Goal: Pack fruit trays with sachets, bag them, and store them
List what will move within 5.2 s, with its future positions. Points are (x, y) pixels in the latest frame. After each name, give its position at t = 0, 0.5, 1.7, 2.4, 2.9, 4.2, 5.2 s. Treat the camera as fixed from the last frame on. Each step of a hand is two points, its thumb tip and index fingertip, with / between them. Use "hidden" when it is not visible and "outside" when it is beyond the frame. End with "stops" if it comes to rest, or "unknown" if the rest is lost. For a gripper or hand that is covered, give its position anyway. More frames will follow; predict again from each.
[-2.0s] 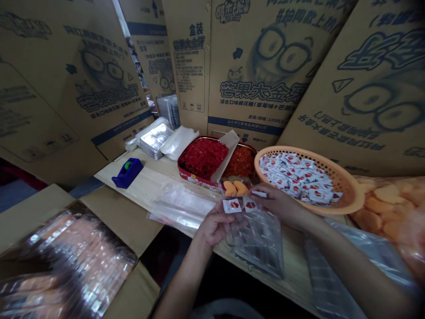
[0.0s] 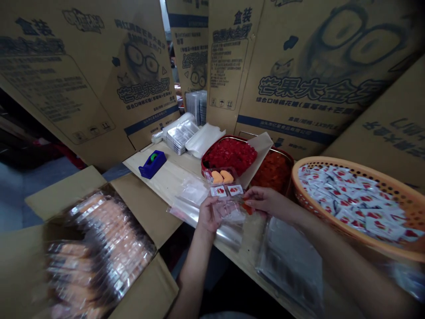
clear plastic compartment tray: (226, 195) (226, 195) (226, 195) (228, 195) (228, 195) (223, 193) (237, 208)
white and red sachet: (235, 190) (234, 190) hidden (236, 191) (236, 191) (230, 189) (247, 203)
small orange gummy: (247, 207) (242, 207) hidden (244, 207) (245, 207) (237, 207) (252, 225)
small orange gummy: hidden hidden (222, 212) (222, 211) (221, 211) (216, 212) (226, 226)
left hand: (219, 197)/(222, 189) (219, 197)/(223, 188) (216, 191)/(227, 189) (215, 190)/(224, 188) (215, 190)/(223, 188) (210, 190)/(218, 188) (222, 200)/(234, 201)
right hand: (244, 202)/(245, 201) (238, 198)/(241, 198) (224, 205)/(225, 203) (247, 204)/(252, 204) (255, 195)/(253, 195) (240, 171)/(239, 171) (295, 215)/(291, 208)

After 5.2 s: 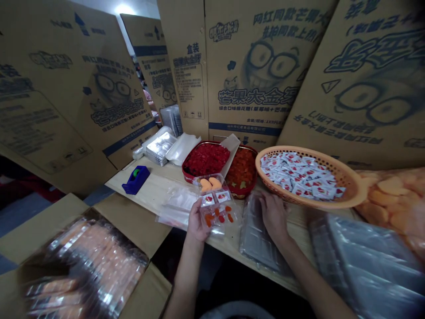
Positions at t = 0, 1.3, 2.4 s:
clear plastic compartment tray: (216, 202) (249, 223) (284, 234)
clear plastic tray lid: (263, 232) (252, 220) (283, 231)
clear plastic bag: (181, 209) (181, 209) (198, 211)
white and red sachet: (223, 196) (258, 218) (298, 234)
small orange gummy: (229, 214) (262, 244) (291, 259)
small orange gummy: (209, 220) (234, 239) (257, 239)
left hand: (202, 198)/(213, 197) (233, 217)/(240, 207) (203, 194)/(200, 192)
right hand: (262, 198)/(261, 193) (252, 192)/(252, 187) (294, 223)/(290, 212)

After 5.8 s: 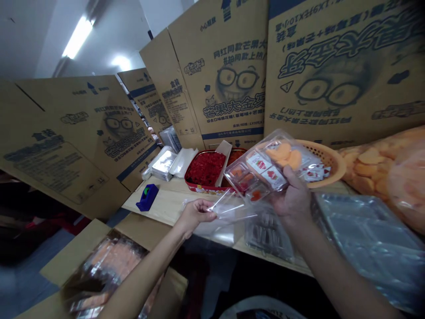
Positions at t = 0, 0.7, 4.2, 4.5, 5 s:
clear plastic bag: (226, 215) (213, 218) hidden hidden hidden
left hand: (218, 215)/(213, 207) (213, 204)/(207, 205) unknown

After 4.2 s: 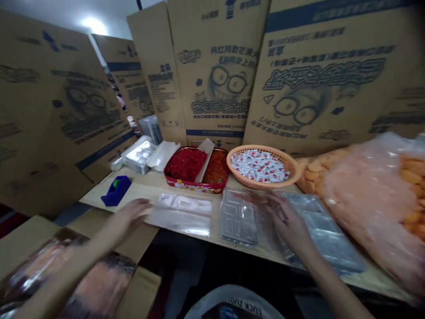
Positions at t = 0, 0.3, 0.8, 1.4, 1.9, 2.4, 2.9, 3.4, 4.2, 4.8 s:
clear plastic compartment tray: (315, 229) (315, 229) (315, 229) (319, 228) (323, 225) (335, 219) (338, 227) (340, 229) (336, 227) (301, 213)
orange mango-shaped candy: hidden hidden hidden hidden hidden hidden hidden (356, 212) (312, 206) (279, 197)
right hand: (268, 207)/(264, 195) (308, 208)/(304, 199) (297, 195)/(291, 194) (298, 195)/(291, 194) (308, 188)/(300, 189) (393, 185)/(375, 182) (414, 236)/(387, 213) (376, 209)/(371, 207) (409, 230)/(418, 240) (298, 195)/(293, 193)

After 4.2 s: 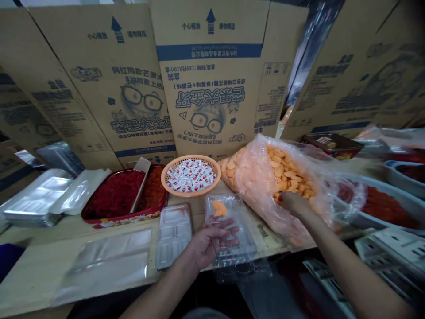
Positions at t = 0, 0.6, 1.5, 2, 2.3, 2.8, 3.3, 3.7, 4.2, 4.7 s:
clear plastic compartment tray: (226, 226) (205, 225) (155, 224) (155, 223) (149, 225) (135, 226) (126, 236) (110, 244) (109, 237) (109, 238)
orange mango-shaped candy: (219, 208) (194, 210) (143, 211) (143, 210) (139, 211) (122, 213) (110, 226) (88, 236) stops
orange mango-shaped candy: hidden (208, 208) (153, 206) (151, 204) (149, 205) (132, 207) (121, 216) (101, 225) stops
white and red sachet: hidden hidden hidden (146, 224) (142, 227) (128, 229) (116, 241) (96, 251) (97, 246) (98, 244)
white and red sachet: hidden hidden hidden hidden hidden (151, 205) (133, 225) (115, 232) (114, 228) (114, 228)
left hand: (225, 234)/(222, 216) (199, 235)/(200, 218) (147, 229)/(149, 217) (133, 220)/(153, 214) (128, 221)/(144, 216) (114, 225)/(136, 216) (98, 240)/(120, 228) (77, 251)/(96, 240) (77, 247)/(99, 234) (78, 246)/(100, 232)
right hand: (278, 200)/(282, 205) (209, 202)/(207, 201) (192, 178)/(193, 180) (152, 204)/(153, 207) (189, 187)/(185, 187) (148, 202)/(154, 197) (144, 202)/(142, 201) (149, 210)/(149, 210) (122, 221)/(127, 219) (115, 232)/(114, 234)

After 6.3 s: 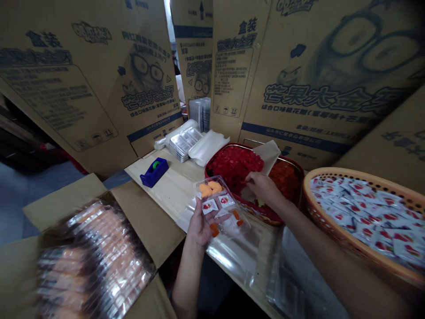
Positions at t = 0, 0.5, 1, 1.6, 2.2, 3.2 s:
clear plastic compartment tray: (220, 207) (218, 207) (219, 205) (218, 207) (221, 209) (238, 233)
orange mango-shaped candy: (205, 190) (203, 190) (205, 190) (204, 190) (206, 191) (224, 204)
orange mango-shaped candy: (215, 187) (214, 187) (216, 187) (213, 186) (217, 189) (238, 204)
white and red sachet: (209, 206) (208, 205) (210, 206) (208, 206) (210, 207) (226, 224)
white and red sachet: (225, 200) (224, 200) (226, 200) (224, 200) (227, 202) (248, 224)
small orange gummy: (238, 218) (236, 216) (239, 220) (237, 218) (239, 221) (259, 249)
small orange gummy: (214, 229) (213, 229) (216, 229) (213, 229) (215, 231) (228, 254)
small red gummy: hidden hidden (231, 212) (224, 227) (227, 229) (242, 253)
left hand: (199, 197)/(210, 194) (198, 196)/(209, 194) (200, 196)/(212, 195) (198, 196)/(209, 195) (200, 198)/(213, 196) (218, 212)/(234, 216)
right hand: (250, 184)/(245, 183) (240, 184)/(237, 184) (233, 211)/(232, 211) (245, 174)/(240, 173) (242, 185)/(241, 186) (303, 232)/(299, 224)

